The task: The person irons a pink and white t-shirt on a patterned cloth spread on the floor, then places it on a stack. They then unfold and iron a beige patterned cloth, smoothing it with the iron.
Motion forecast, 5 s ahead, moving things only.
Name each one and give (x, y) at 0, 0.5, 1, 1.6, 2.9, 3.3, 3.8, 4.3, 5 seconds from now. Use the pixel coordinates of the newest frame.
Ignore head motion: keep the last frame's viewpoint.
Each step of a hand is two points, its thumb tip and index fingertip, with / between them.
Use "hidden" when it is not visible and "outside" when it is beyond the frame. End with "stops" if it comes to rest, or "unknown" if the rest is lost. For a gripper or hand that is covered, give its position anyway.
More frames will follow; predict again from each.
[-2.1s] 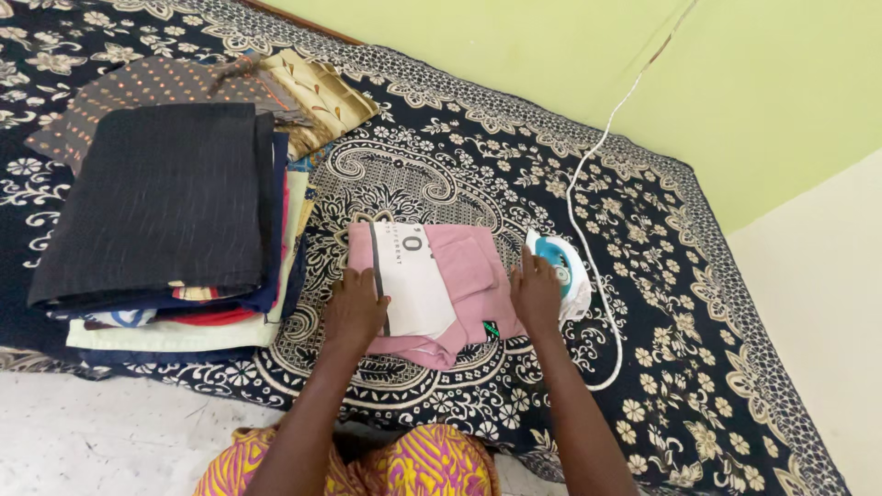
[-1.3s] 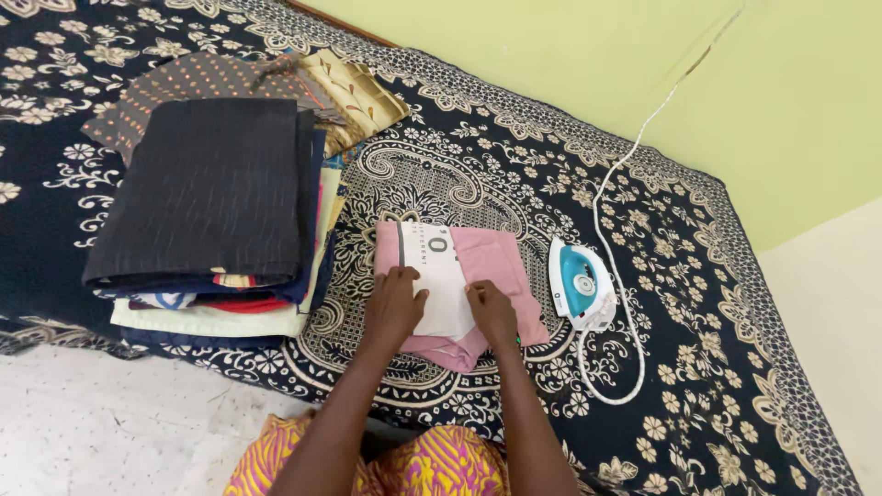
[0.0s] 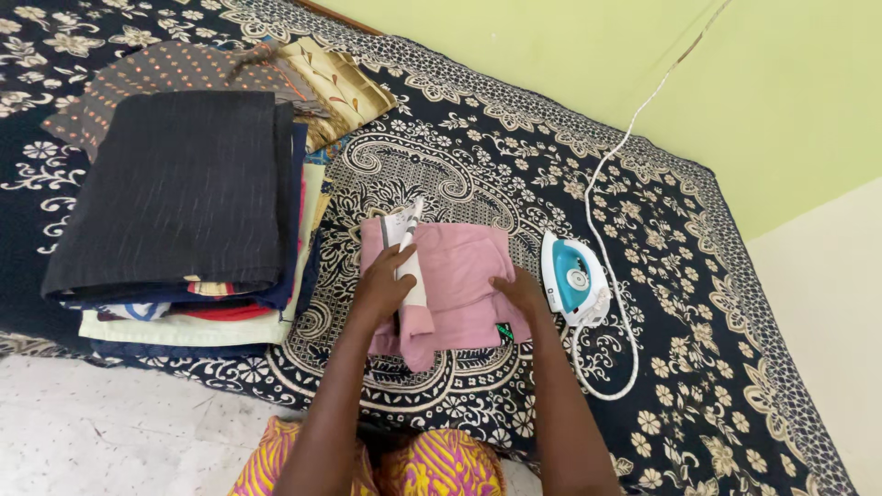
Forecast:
pink and white t-shirt: (441, 287) (406, 285) (395, 290) (385, 287) (414, 287) (410, 281) (417, 280) stops
left hand: (410, 280)/(413, 247) (374, 272)/(386, 235) (362, 273)/(380, 233) (345, 261)/(363, 227) (422, 354)/(429, 308) (417, 359)/(423, 310) (420, 339)/(423, 313) (421, 328)/(423, 302) (408, 326)/(404, 285)
right hand: (491, 279)/(510, 267) (430, 260)/(443, 240) (413, 261)/(404, 245) (396, 343)/(381, 306) (436, 245)/(430, 223) (418, 239)/(433, 217) (438, 222)/(449, 229) (450, 218)/(452, 215) (459, 311)/(479, 291)

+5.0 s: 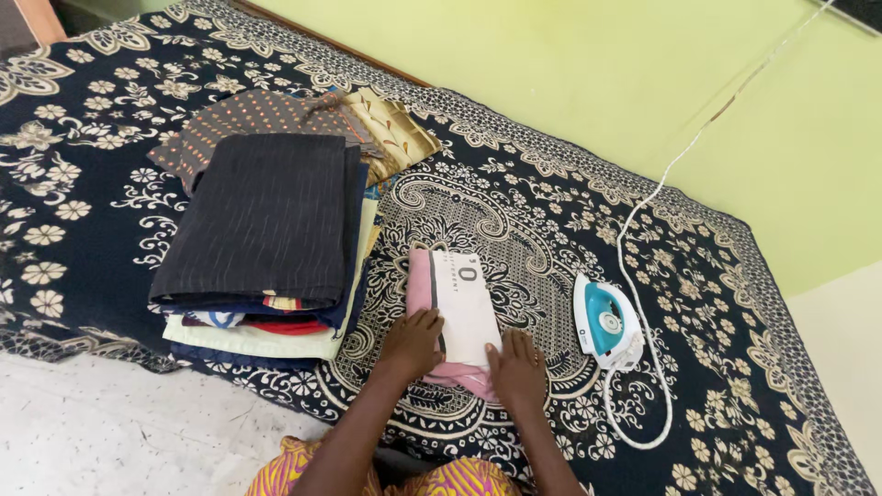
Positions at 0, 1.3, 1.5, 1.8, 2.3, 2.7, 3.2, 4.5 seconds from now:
teal and white iron: (608, 321) (596, 313) (577, 302) (474, 314) (448, 285) (473, 330) (464, 286) (462, 296)
left hand: (442, 358)/(440, 318) (439, 360)/(435, 319) (434, 362)/(434, 325) (427, 357)/(418, 341) (422, 345)/(411, 347) (425, 340)/(413, 340) (421, 337)/(411, 340) (413, 335)/(415, 331)
right hand: (490, 348)/(510, 329) (604, 305)/(618, 293) (590, 300)/(604, 281) (494, 313)/(498, 285) (458, 269)/(464, 244) (481, 321)/(480, 289) (476, 270)/(474, 243) (472, 289)/(472, 261)

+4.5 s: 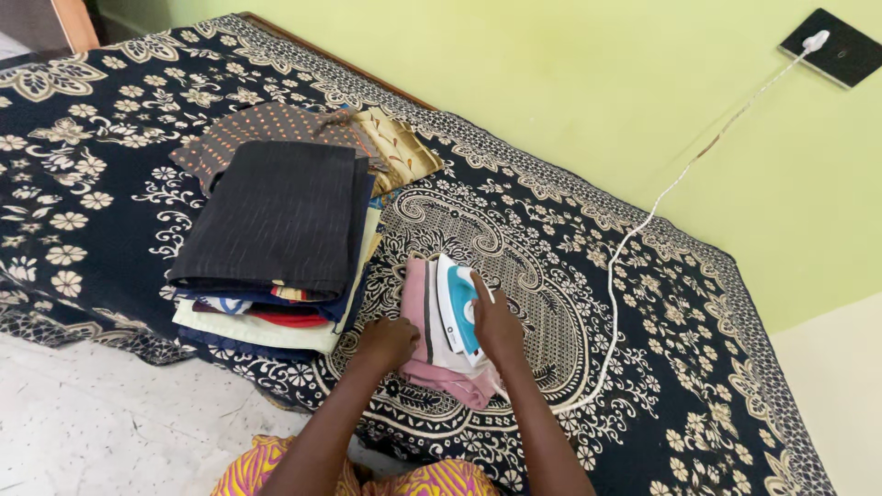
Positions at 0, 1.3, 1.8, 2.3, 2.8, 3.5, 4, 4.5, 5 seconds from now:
teal and white iron: (464, 309) (495, 337) (443, 317) (463, 349) (494, 342) (508, 357) (449, 361) (430, 300) (452, 353)
left hand: (415, 345)/(417, 341) (419, 349)/(411, 345) (403, 354)/(405, 337) (403, 360)/(402, 338) (409, 362)/(404, 340) (400, 368)/(400, 341) (402, 361)/(391, 360) (402, 354)/(392, 352) (411, 350)/(399, 352)
right hand: (475, 303)/(475, 276) (505, 322)/(505, 292) (454, 307)/(456, 278) (476, 344)/(477, 310) (507, 332)/(511, 305) (521, 338)/(529, 310) (456, 356)/(456, 315) (436, 291)/(439, 259) (461, 346)/(461, 310)

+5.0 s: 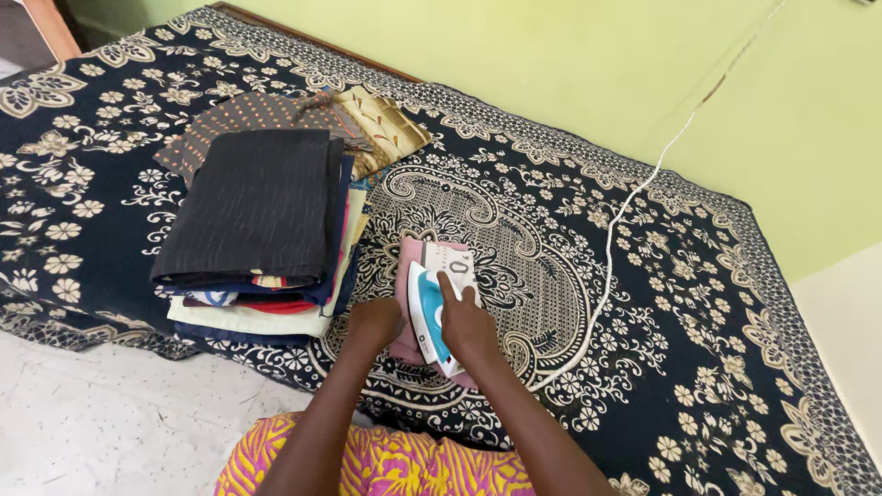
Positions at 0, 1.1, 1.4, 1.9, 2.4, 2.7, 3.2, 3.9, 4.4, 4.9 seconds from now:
pink and white t-shirt: (437, 306) (437, 306) (437, 306) (437, 305) (438, 307) (445, 296) (471, 293) (458, 304) (446, 320) (459, 315)
teal and white iron: (438, 316) (469, 286) (479, 280) (513, 358) (557, 347) (575, 354) (590, 358) (551, 329) (523, 323) (466, 335)
left hand: (402, 318)/(392, 321) (398, 319)/(405, 293) (398, 310)/(402, 301) (409, 287)/(384, 266) (419, 289)/(400, 277) (438, 269)/(418, 240) (490, 323)/(506, 287) (461, 355)/(466, 318) (436, 354)/(437, 332) (433, 332)/(425, 300)
right hand: (446, 309)/(444, 273) (478, 278)/(480, 248) (489, 274)/(494, 242) (527, 352)/(533, 313) (570, 335)/(578, 306) (590, 338)/(598, 314) (605, 339)/(613, 314) (563, 320)/(576, 289) (535, 312)/(541, 279) (468, 332)/(471, 296)

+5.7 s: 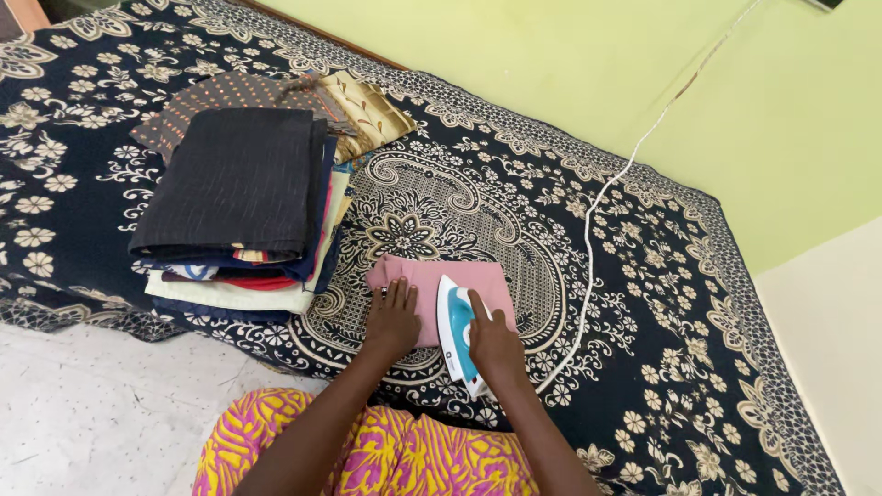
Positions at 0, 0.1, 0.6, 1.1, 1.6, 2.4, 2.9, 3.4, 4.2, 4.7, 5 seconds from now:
teal and white iron: (464, 331) (465, 326) (470, 311) (494, 291) (516, 347) (525, 304) (468, 297) (479, 326) (512, 308) (468, 316) (437, 291)
left hand: (416, 317)/(412, 285) (418, 316)/(421, 282) (430, 326)/(430, 293) (431, 325)/(437, 293) (435, 327)/(441, 296) (433, 359)/(432, 297) (432, 356)/(432, 295) (430, 356)/(432, 296) (430, 355)/(431, 294) (417, 282)/(395, 260) (474, 294)/(525, 302)
right hand: (470, 322)/(473, 289) (476, 318)/(479, 286) (478, 296)/(483, 269) (504, 274)/(509, 251) (529, 343)/(535, 311) (537, 296)/(544, 271) (479, 282)/(483, 255) (491, 320)/(495, 288) (527, 298)/(532, 272) (482, 305)/(483, 276) (450, 286)/(452, 262)

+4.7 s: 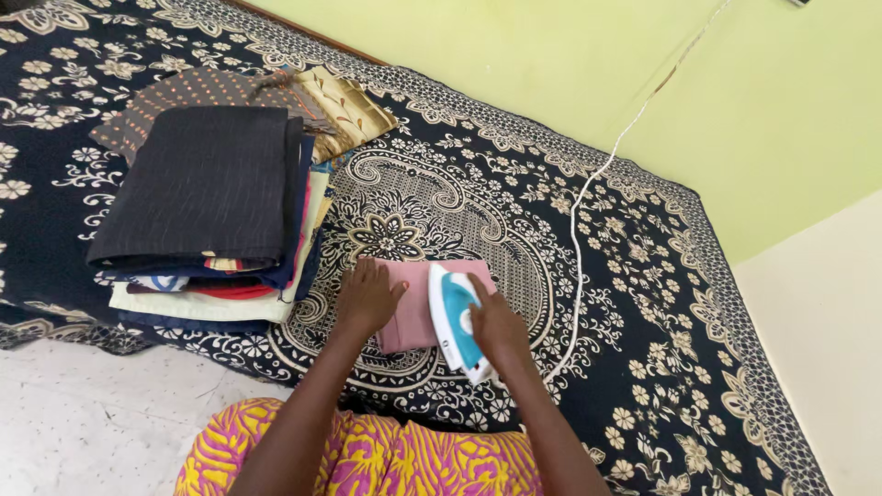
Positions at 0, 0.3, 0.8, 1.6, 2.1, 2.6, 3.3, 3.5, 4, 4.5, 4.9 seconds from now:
teal and white iron: (459, 318) (426, 293) (443, 325) (476, 306) (479, 292) (482, 311) (504, 284) (510, 311) (454, 333) (424, 282) (446, 334)
left hand: (406, 285)/(383, 263) (463, 299)/(516, 304) (502, 373)/(500, 327) (467, 388)/(464, 339) (435, 439)/(449, 379) (441, 330)/(438, 277) (418, 347)/(415, 296) (417, 347)/(413, 295) (410, 352)/(403, 297) stops
right hand: (472, 307)/(472, 277) (439, 287)/(441, 263) (451, 318)/(451, 284) (485, 299)/(488, 268) (488, 278)/(492, 253) (494, 303)/(496, 273) (516, 271)/(522, 248) (524, 302)/(529, 276) (466, 321)/(466, 287) (432, 273)/(432, 244) (457, 332)/(458, 297)

